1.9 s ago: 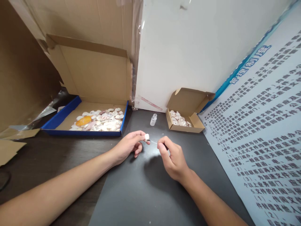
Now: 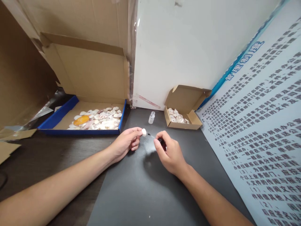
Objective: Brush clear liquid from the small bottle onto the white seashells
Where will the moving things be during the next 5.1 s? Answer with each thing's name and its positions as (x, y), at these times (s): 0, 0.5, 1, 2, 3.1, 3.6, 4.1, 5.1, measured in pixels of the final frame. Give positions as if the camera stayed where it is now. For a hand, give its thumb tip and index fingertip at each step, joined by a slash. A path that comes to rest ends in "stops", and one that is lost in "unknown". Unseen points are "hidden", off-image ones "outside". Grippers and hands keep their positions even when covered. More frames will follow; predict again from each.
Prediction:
small white seashell: (144, 132) (143, 133) (143, 133) (143, 133) (142, 137) (143, 137) (142, 139) hidden
black-capped applicator brush: (156, 139) (152, 140) (153, 137) (152, 138) (157, 134) (158, 134) (162, 131) (168, 110)
left hand: (145, 133)/(142, 135) (144, 134)/(142, 135) (142, 135)/(141, 136) (143, 136)/(141, 136) (143, 138)/(140, 139) (146, 136)/(142, 138) (142, 134)/(143, 135) (153, 128)/(147, 131)
right hand: (155, 142)/(156, 144) (152, 144)/(153, 143) (153, 141)/(151, 138) (152, 141)/(150, 140) (158, 137)/(157, 134) (161, 136)/(159, 138) (166, 131)/(164, 133) (169, 107)/(168, 107)

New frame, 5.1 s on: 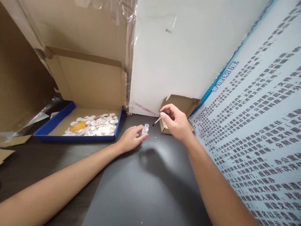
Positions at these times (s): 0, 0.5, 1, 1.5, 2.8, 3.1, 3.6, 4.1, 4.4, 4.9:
black-capped applicator brush: (160, 118) (155, 123) (151, 126) (151, 127) (152, 125) (152, 126) (153, 124) (153, 124) (153, 122) (151, 123)
small clear bottle: (145, 130) (147, 134) (147, 135) (147, 136) (147, 136) (147, 136) (147, 136) (146, 135) (145, 133) (145, 132)
left hand: (147, 135)/(142, 137) (149, 138)/(142, 141) (149, 140)/(142, 142) (149, 142)/(142, 143) (149, 141)/(144, 142) (149, 141)/(143, 142) (149, 141)/(143, 142) (149, 140)/(143, 142) (148, 137)/(144, 140) (149, 137)/(143, 141)
right hand: (161, 115)/(161, 115) (155, 119)/(155, 118) (150, 123)/(149, 122) (151, 123)/(148, 122) (151, 123)/(147, 120) (152, 122)/(149, 121) (152, 120)/(148, 119) (153, 119)/(151, 120) (154, 119)/(154, 120) (152, 123)/(152, 121)

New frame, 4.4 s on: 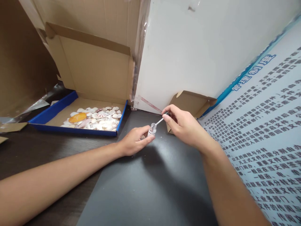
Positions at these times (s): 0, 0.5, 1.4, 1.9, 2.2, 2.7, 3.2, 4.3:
black-capped applicator brush: (162, 119) (160, 120) (163, 123) (164, 126) (164, 125) (163, 123) (164, 122) (167, 117)
small clear bottle: (152, 131) (152, 130) (155, 135) (154, 135) (154, 134) (154, 133) (154, 133) (153, 131)
right hand: (164, 115)/(163, 117) (162, 121)/(162, 117) (163, 123)/(156, 117) (166, 121)/(163, 125) (166, 121)/(165, 128) (165, 119)/(167, 126) (166, 117)/(165, 122) (170, 113)/(167, 116)

